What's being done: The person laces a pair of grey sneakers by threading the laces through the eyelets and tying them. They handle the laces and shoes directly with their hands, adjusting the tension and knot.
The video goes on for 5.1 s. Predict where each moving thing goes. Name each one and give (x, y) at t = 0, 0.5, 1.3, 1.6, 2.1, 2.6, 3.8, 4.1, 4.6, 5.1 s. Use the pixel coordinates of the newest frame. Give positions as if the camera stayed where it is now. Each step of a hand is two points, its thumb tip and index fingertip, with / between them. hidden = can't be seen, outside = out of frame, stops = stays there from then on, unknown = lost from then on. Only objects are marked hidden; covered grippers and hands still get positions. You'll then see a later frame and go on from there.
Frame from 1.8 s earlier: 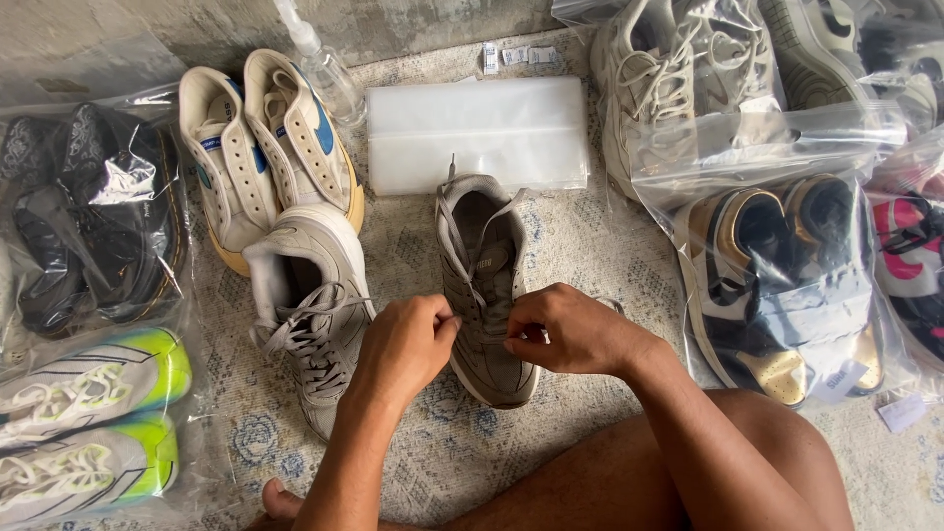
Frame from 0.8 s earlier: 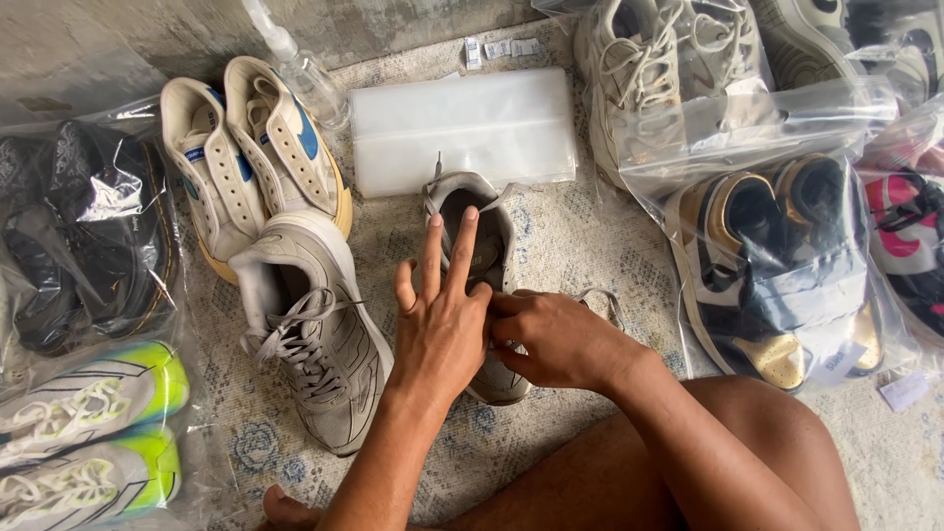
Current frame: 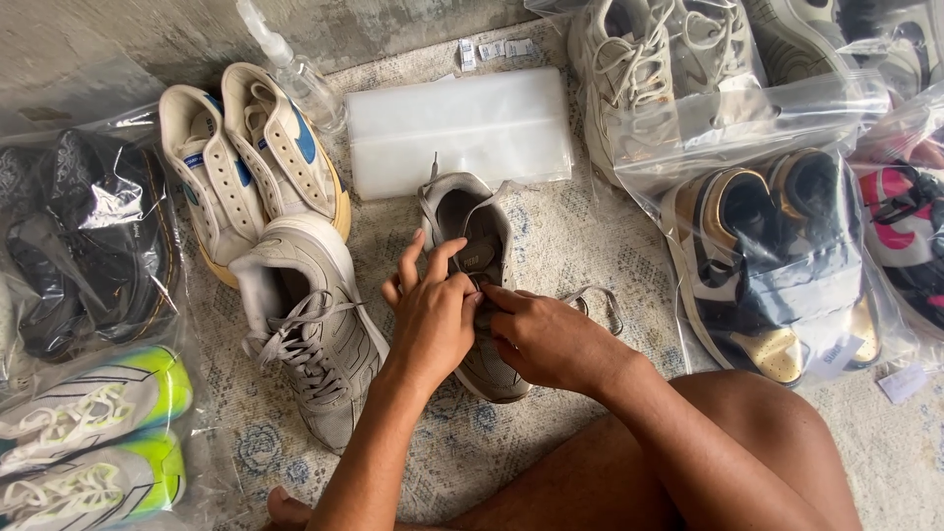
grey shoelace: (482, 295) (481, 297) (479, 314) (480, 315) (479, 314) stops
left hand: (476, 298)/(471, 301) (476, 297)/(471, 295) (452, 339)/(470, 312) (446, 323)/(466, 316) (461, 332)/(471, 320) (455, 336)/(465, 327) (457, 335)/(463, 322) stops
right hand: (503, 345)/(503, 343) (498, 342)/(502, 332) (492, 339)/(495, 333) (492, 337)/(495, 333) (496, 330)/(498, 331) (490, 338)/(493, 337) (487, 316)/(474, 315) (495, 321)/(477, 319) (489, 325)/(482, 317) (490, 324)/(490, 323)

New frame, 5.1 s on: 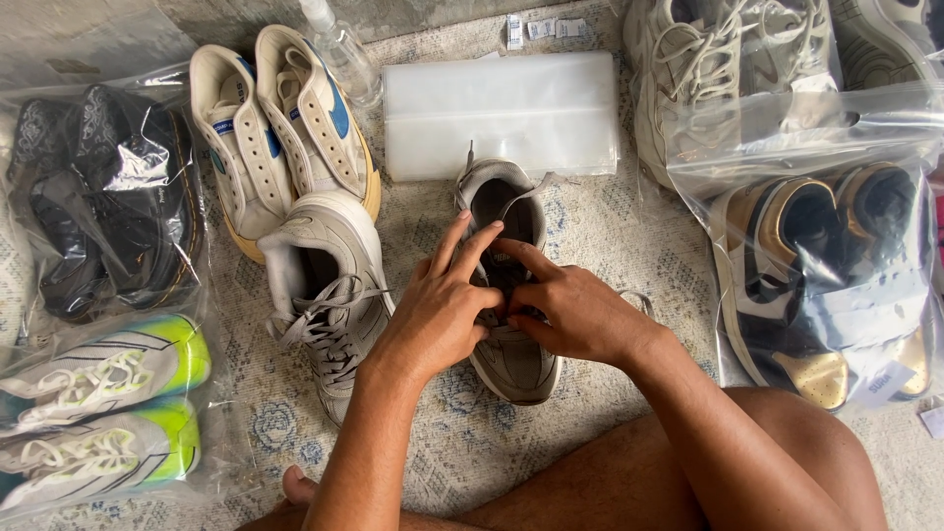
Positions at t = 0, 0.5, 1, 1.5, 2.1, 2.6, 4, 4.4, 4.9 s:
grey shoelace: (503, 310) (504, 309) (522, 306) (518, 329) (507, 302) (490, 302) (533, 352) (550, 384) (568, 370)
grey sneaker: (509, 282) (508, 282) (519, 299) stops
left hand: (481, 333)/(490, 309) (489, 333)/(492, 310) (516, 306)/(506, 302) (501, 267)/(504, 276) (503, 253)/(503, 264) (460, 234)/(478, 245) (506, 365)/(510, 310) (565, 466)/(561, 411) (568, 452)/(551, 395)
right hand: (522, 320)/(522, 318) (520, 317)/(519, 314) (563, 286)/(566, 270) (559, 350)/(575, 344) (523, 323)/(538, 322) (509, 310)/(516, 294) (569, 327)/(518, 294) (605, 379)/(585, 337) (611, 382)/(612, 350)

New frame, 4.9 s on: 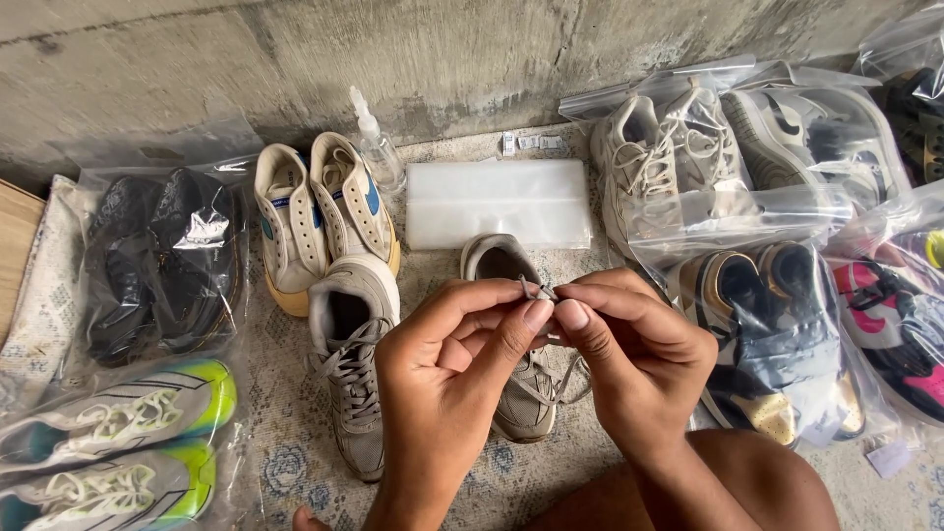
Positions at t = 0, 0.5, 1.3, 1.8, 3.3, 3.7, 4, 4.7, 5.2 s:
grey shoelace: (540, 296) (541, 296) (527, 308) (521, 309) (513, 328) (522, 318) (516, 315) (510, 316) (499, 300)
left hand: (540, 325)/(531, 297) (542, 329)/(541, 296) (519, 322)/(518, 279) (512, 300)/(519, 293) (500, 274)/(496, 269) (518, 297)/(494, 284) (504, 303)/(517, 258) (506, 299)/(520, 288) (484, 271)/(506, 261)
right hand: (566, 315)/(566, 295) (559, 312)/(555, 290) (540, 325)/(534, 294) (519, 335)/(509, 338) (521, 395)/(525, 409) (526, 306)/(516, 325) (516, 295)/(504, 317) (513, 308)/(515, 339) (496, 322)/(498, 337)

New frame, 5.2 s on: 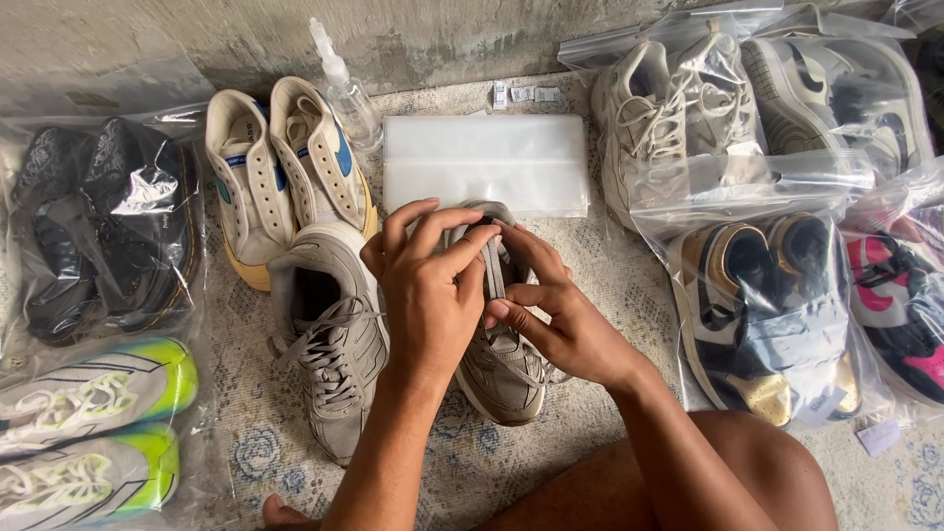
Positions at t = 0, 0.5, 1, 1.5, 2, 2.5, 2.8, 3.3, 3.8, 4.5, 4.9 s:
left hand: (477, 247)/(503, 236) (484, 270)/(467, 200) (486, 250)/(508, 220) (484, 292)/(506, 254) (513, 337)/(498, 278) (528, 342)/(502, 290) (539, 347)/(515, 320) (534, 364)/(506, 274) (520, 354)/(500, 283) (521, 353)/(503, 263) (518, 356)/(507, 276)
right hand: (490, 307)/(492, 321) (497, 292)/(489, 311) (498, 292)/(493, 316) (500, 291)/(492, 312) (488, 253)/(480, 276) (474, 238)/(466, 268) (477, 237)/(469, 262) (482, 219)/(478, 255) (491, 223)/(483, 248) (491, 230)/(481, 252) (497, 221)/(490, 251)

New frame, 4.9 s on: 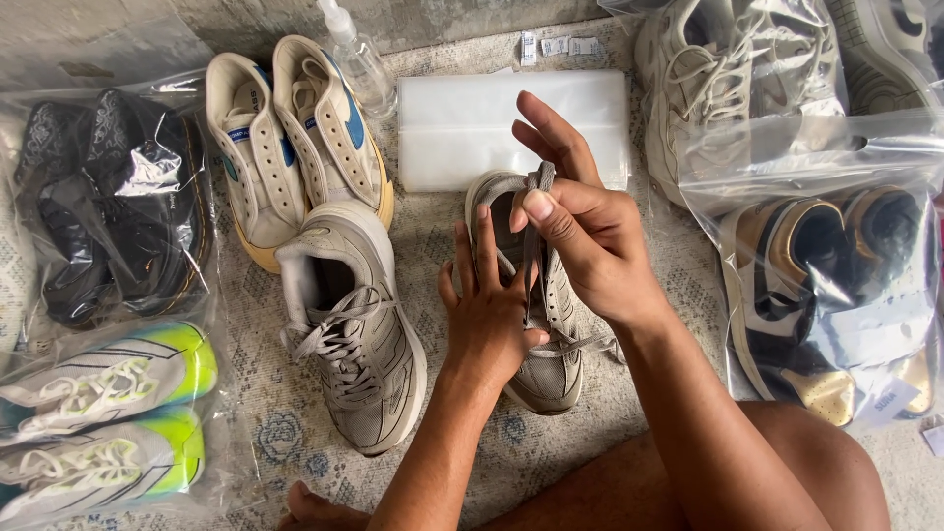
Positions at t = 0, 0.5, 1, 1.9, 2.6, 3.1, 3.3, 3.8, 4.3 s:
grey shoelace: (534, 265) (538, 252) (536, 250) (551, 231) (543, 241) (546, 263) (549, 264) (547, 260) (530, 267)
left hand: (542, 341)/(532, 253) (516, 334)/(513, 276) (530, 340)/(515, 319) (567, 253)/(549, 214) (547, 258)/(551, 243) (556, 305)/(555, 296) (559, 317)/(548, 319) (552, 327)/(534, 335) (560, 297)/(548, 307)
right hand: (524, 206)/(514, 242) (545, 169)/(521, 209) (554, 175)/(536, 214) (554, 185)/(536, 218) (535, 199)/(520, 235) (534, 199)/(517, 232) (538, 200)/(521, 231) (540, 186)/(523, 217) (524, 187)/(519, 229)

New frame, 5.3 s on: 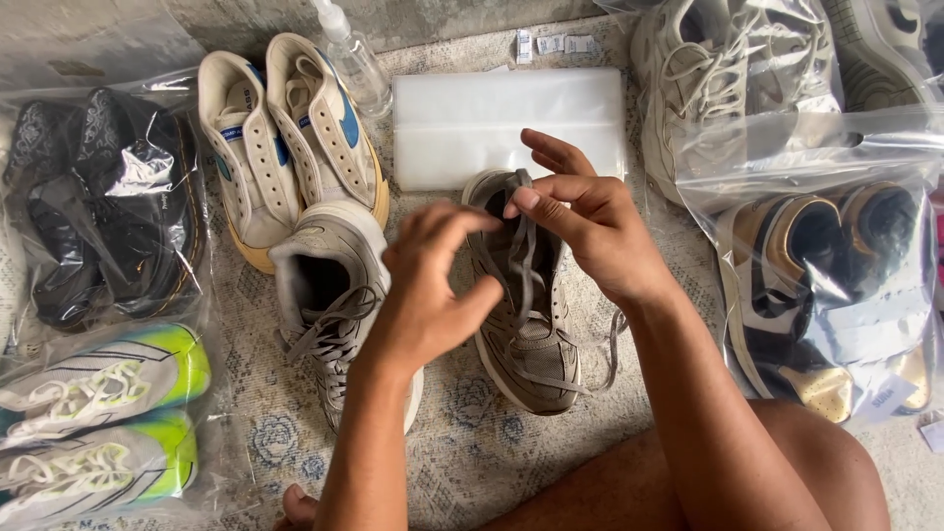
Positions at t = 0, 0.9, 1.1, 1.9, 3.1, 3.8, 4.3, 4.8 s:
grey shoelace: (524, 258) (497, 249) (492, 248) (522, 241) (532, 249) (531, 248) (515, 264) (511, 249)
left hand: (491, 279)/(498, 226) (483, 198)/(489, 191) (460, 184)/(471, 174) (461, 199)/(462, 177) (474, 202)/(475, 179) (476, 214)/(479, 170) (492, 261)/(501, 255) (551, 297)/(524, 277)
right hand: (518, 194)/(504, 211) (500, 258)/(487, 265) (496, 271)/(486, 273) (547, 278)/(531, 290) (548, 284)/(537, 296) (544, 278)/(534, 289) (495, 225)/(485, 237) (488, 196)/(476, 208)

